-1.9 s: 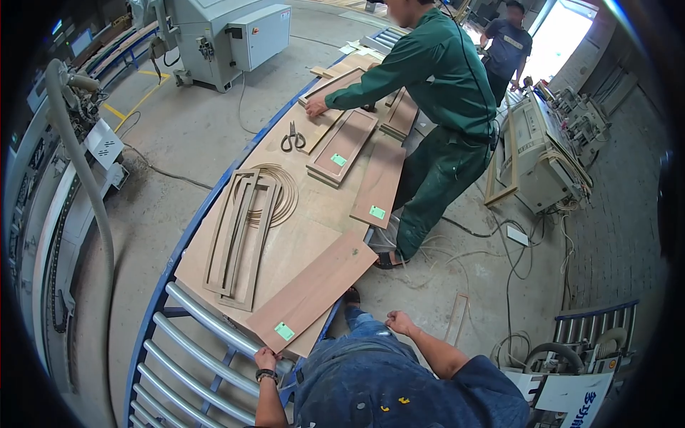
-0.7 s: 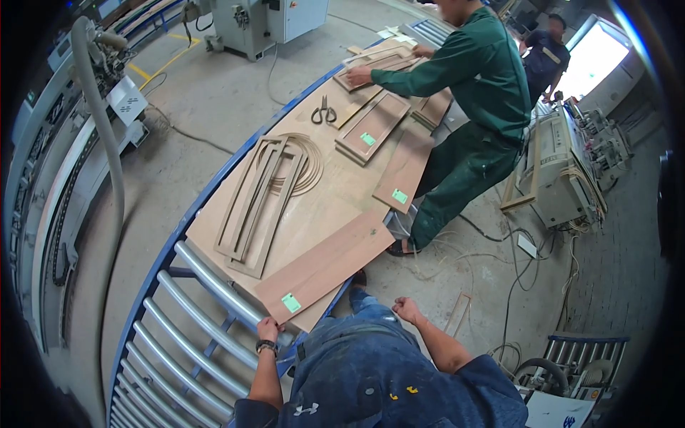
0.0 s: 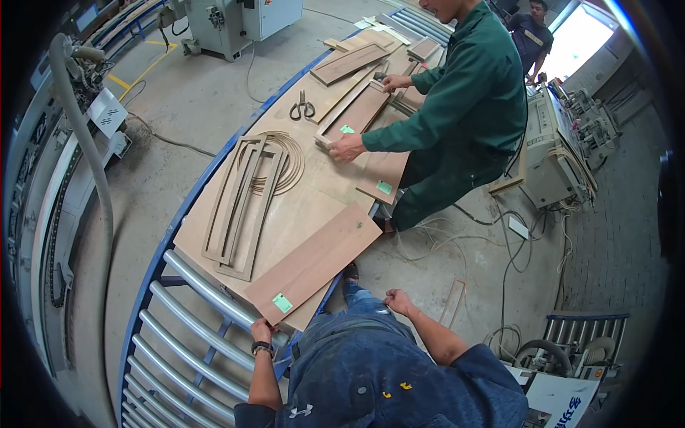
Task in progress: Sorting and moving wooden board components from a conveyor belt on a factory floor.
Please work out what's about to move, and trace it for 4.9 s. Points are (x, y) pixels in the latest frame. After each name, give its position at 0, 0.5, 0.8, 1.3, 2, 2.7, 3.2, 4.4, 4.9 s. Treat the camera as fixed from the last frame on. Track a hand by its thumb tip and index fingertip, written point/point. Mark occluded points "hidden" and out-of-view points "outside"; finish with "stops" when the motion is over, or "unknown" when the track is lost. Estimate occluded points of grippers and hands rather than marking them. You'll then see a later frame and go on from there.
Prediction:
left hand: (264, 319)/(271, 319) (265, 319)/(270, 320) (265, 319)/(270, 320) (264, 318)/(271, 317) (267, 320)/(271, 320) (278, 323)/(271, 319) (272, 321)/(270, 320) (265, 318)/(270, 318) (265, 318)/(271, 318)

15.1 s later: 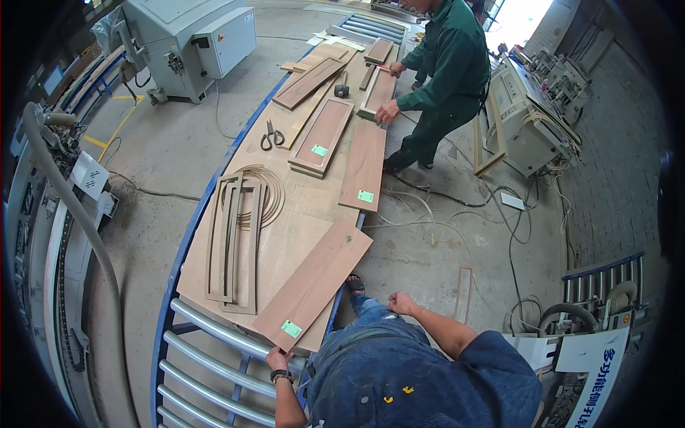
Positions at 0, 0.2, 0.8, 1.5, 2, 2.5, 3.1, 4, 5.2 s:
wooden board with green label: (363, 164) (363, 164) (363, 164) (363, 164) (363, 164) (366, 163) (356, 213) (320, 282) (324, 284)
left hand: (277, 346)/(283, 345) (277, 346)/(283, 344) (285, 353)/(284, 350) (285, 340)/(285, 343) (283, 341)/(283, 345) (282, 359)/(274, 360) (324, 281)/(313, 277) (269, 336)/(262, 343) (246, 262)/(243, 266)
right hand: (391, 305)/(390, 302) (391, 305)/(390, 301) (393, 306)/(391, 304) (396, 304)/(394, 298) (386, 277)/(387, 280) (372, 194)/(373, 201) (366, 249)/(357, 243) (366, 251)/(372, 232) (430, 336)/(437, 335)

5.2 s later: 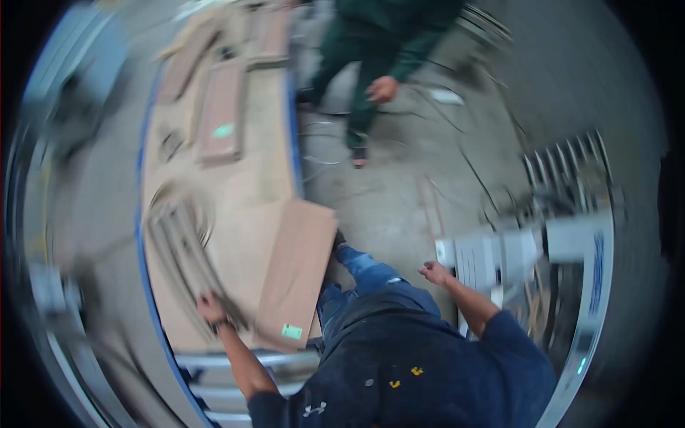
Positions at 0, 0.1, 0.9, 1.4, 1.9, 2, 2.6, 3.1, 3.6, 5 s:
bunch of rectangular wooden frames: (189, 262) (197, 265) (219, 300) (330, 269) (450, 271) (462, 304) (455, 345) (463, 347) (484, 361) hidden
left hand: (211, 288)/(211, 293) (220, 288)/(205, 293) (207, 280)/(187, 271) (354, 337)/(348, 339) (422, 364)/(411, 361) (435, 371)/(426, 368) (437, 379)/(435, 372) (446, 370)/(450, 357) (451, 370)/(451, 355) (387, 387)/(394, 376)
right hand: (420, 270)/(426, 264) (418, 293)/(422, 289) (400, 330)/(401, 329) (420, 335)/(418, 332) (459, 376)/(474, 337) (457, 373)/(465, 343) (452, 353)/(455, 346) (448, 350)/(450, 346) (473, 351)/(470, 357) (387, 265)/(385, 271)

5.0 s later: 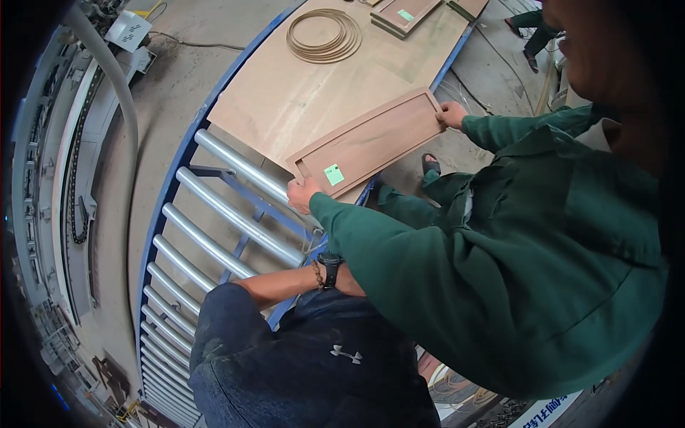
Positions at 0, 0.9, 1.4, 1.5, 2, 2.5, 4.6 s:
left hand: (374, 291)/(392, 282) (313, 205)/(317, 198) (298, 120)/(291, 127) (289, 112)/(283, 121) (299, 185)/(306, 189) (305, 211)/(321, 216) (284, 205)/(296, 209)
right hand: (461, 190)/(454, 194) (443, 116)/(445, 116) (422, 72)/(420, 76) (413, 67)/(412, 71) (436, 104)/(434, 99) (330, 216)/(324, 205) (430, 373)/(434, 376)

